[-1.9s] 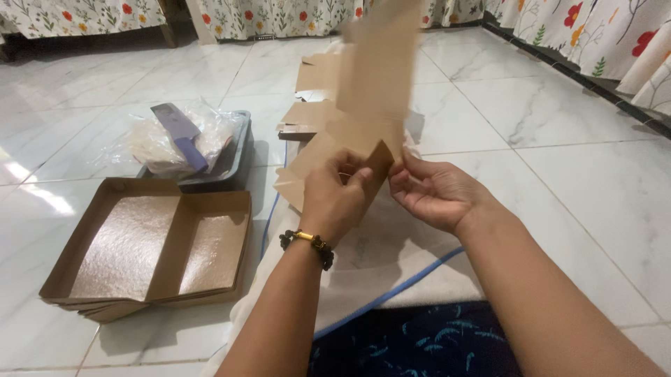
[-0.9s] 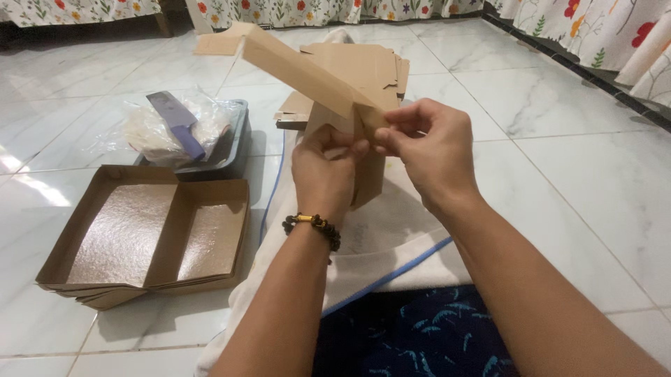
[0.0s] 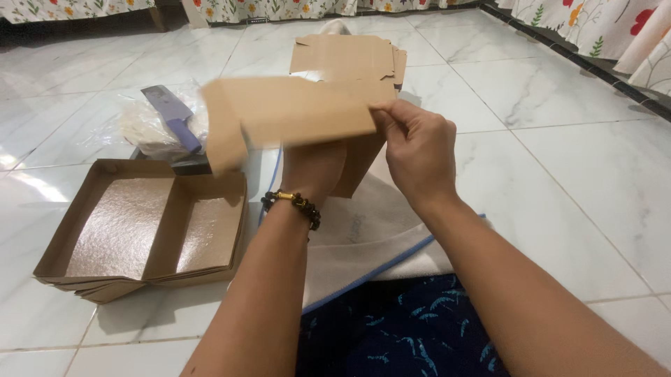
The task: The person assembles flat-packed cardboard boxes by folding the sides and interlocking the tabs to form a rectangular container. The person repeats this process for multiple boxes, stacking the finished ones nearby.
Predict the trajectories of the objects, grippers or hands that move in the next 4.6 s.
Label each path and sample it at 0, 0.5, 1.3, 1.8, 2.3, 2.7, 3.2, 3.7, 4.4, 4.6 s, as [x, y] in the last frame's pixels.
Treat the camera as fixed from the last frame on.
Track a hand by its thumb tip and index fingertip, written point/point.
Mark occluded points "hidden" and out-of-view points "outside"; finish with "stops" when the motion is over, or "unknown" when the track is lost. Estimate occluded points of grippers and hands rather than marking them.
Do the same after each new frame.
brown cardboard box: [315, 117] [364, 97] [340, 134] [317, 108] [323, 106] [338, 94] [343, 86] [344, 87] [332, 99] [337, 102]
left hand: [350, 115]/[347, 107] [359, 115]/[350, 131] [327, 61]/[333, 77] [323, 100]/[312, 90] [337, 107]/[331, 97] [363, 124]/[364, 109] [357, 111]/[344, 111] [352, 99]/[347, 109] [336, 112]/[334, 112] [350, 119]/[347, 113]
right hand: [378, 108]/[370, 102] [436, 106]/[424, 110] [363, 148]/[369, 100] [346, 157]/[336, 106] [359, 125]/[365, 130] [374, 112]/[383, 116] [368, 111]/[384, 116] [373, 97]/[398, 117] [367, 106]/[369, 159] [383, 110]/[376, 162]

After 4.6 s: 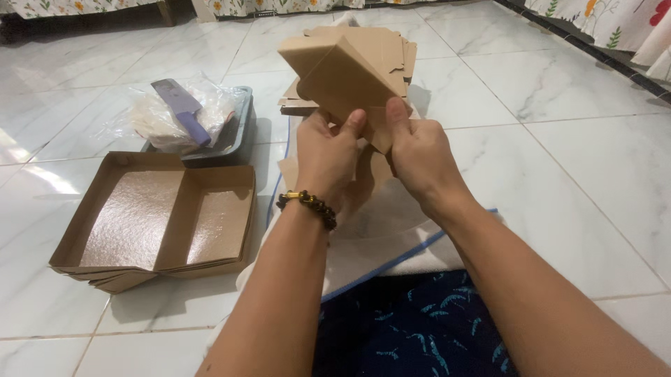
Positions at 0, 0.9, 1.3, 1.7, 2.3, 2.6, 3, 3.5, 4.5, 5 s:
brown cardboard box: [346, 94] [305, 145] [297, 152] [309, 157] [313, 153] [314, 148] [332, 149] [326, 149] [306, 153] [326, 123]
left hand: [359, 112]/[356, 106] [361, 181]/[374, 170] [356, 162]/[357, 152] [360, 155]/[355, 147] [358, 155]/[353, 159] [355, 153]/[351, 158] [371, 139]/[361, 145] [371, 141]/[361, 146] [337, 158]/[341, 156] [319, 114]/[277, 83]
right hand: [393, 102]/[385, 155] [404, 144]/[393, 143] [426, 107]/[386, 130] [376, 148]/[381, 117] [373, 145]/[386, 122] [378, 142]/[390, 125] [377, 128]/[396, 107] [385, 122]/[400, 111] [375, 154]/[360, 137] [385, 131]/[383, 121]

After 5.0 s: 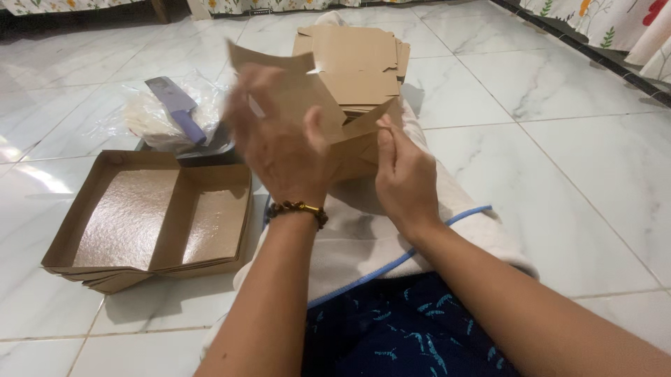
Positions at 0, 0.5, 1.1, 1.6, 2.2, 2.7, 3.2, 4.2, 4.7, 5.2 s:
brown cardboard box: [320, 120] [323, 118] [348, 177] [370, 122] [349, 109] [350, 117] [341, 108] [323, 116] [339, 120] [342, 124]
left hand: [313, 112]/[270, 80] [283, 139]/[291, 137] [279, 153]/[278, 172] [256, 100]/[272, 114] [388, 121]/[375, 115] [367, 127]/[361, 122] [364, 123]/[359, 123] [369, 125]/[366, 128] [367, 124]/[365, 126] [359, 126]/[364, 124]
right hand: [380, 129]/[377, 118] [372, 145]/[371, 134] [434, 121]/[423, 101] [444, 132]/[436, 94] [391, 148]/[401, 100] [396, 133]/[394, 120] [386, 131]/[385, 133] [383, 111]/[386, 109] [385, 121]/[380, 113] [384, 125]/[390, 129]

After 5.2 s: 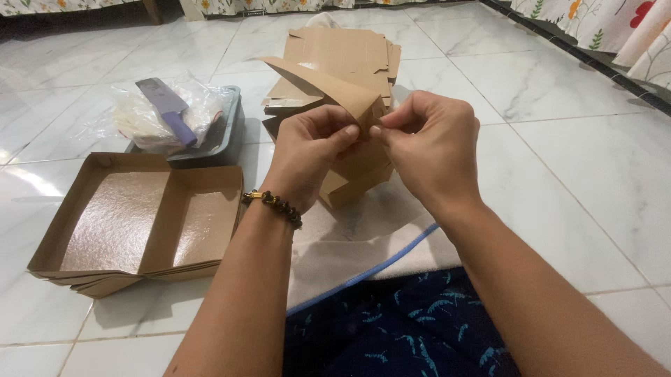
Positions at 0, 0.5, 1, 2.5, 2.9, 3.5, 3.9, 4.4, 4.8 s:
brown cardboard box: [335, 126] [342, 132] [312, 134] [316, 105] [361, 122] [350, 138] [393, 96] [372, 85] [311, 110]
left hand: [353, 128]/[358, 125] [355, 132]/[357, 132] [339, 109]/[339, 112] [395, 107]/[380, 128] [301, 191]/[304, 186] [346, 190]/[347, 191] [373, 178]/[380, 173] [355, 171]/[345, 165] [350, 158]/[348, 158]
right hand: [377, 127]/[383, 130] [367, 133]/[375, 137] [371, 108]/[362, 92] [361, 167]/[356, 168] [479, 136]/[415, 147] [408, 161]/[390, 172] [424, 137]/[404, 138] [383, 161]/[382, 159] [373, 155]/[373, 166]

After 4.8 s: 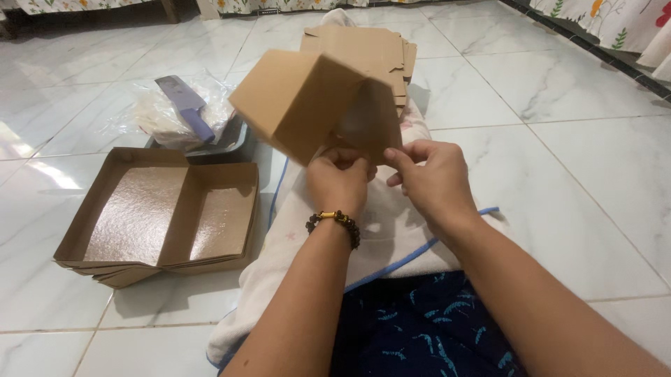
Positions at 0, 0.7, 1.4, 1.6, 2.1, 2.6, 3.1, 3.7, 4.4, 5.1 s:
brown cardboard box: [325, 110] [321, 100] [325, 92] [317, 93] [310, 101] [306, 175] [313, 180] [272, 183] [323, 198] [362, 205]
left hand: [363, 158]/[362, 158] [384, 161]/[380, 162] [381, 161]/[380, 152] [388, 150]/[384, 142] [396, 144]/[395, 133] [383, 151]/[397, 114] [335, 139]/[337, 135] [262, 113]/[272, 134] [283, 148]/[284, 153] [318, 110]/[306, 136]
right hand: [387, 155]/[387, 166] [389, 163]/[393, 167] [390, 166]/[392, 168] [393, 156]/[396, 152] [398, 148]/[399, 135] [408, 159]/[404, 171] [395, 135]/[384, 139] [364, 154]/[363, 123] [400, 113]/[393, 113] [403, 134]/[416, 138]

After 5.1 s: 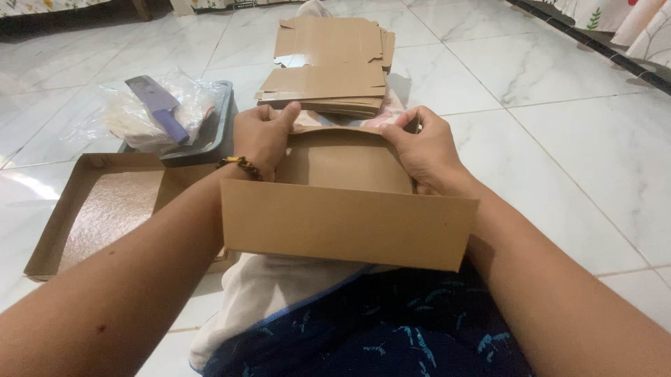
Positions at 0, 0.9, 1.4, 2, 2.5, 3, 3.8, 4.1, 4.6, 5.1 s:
brown cardboard box: [346, 199] [334, 119] [296, 119] [306, 110] [332, 129] [344, 147] [220, 120] [97, 170] [133, 206] [131, 209]
left hand: [296, 106]/[286, 133] [278, 104]/[307, 114] [221, 112]/[272, 94] [230, 52]/[201, 58] [232, 92]/[278, 87] [252, 111]/[280, 101] [167, 170]/[161, 167] [146, 246]/[88, 251] [141, 235]/[90, 264] [190, 217]/[127, 189]
right hand: [383, 125]/[395, 129] [416, 100]/[444, 86] [348, 128]/[356, 160] [364, 108]/[370, 120] [351, 66]/[364, 106] [349, 67]/[361, 92] [286, 151]/[263, 125] [291, 204]/[275, 183] [300, 204]/[289, 191] [301, 205]/[291, 193]

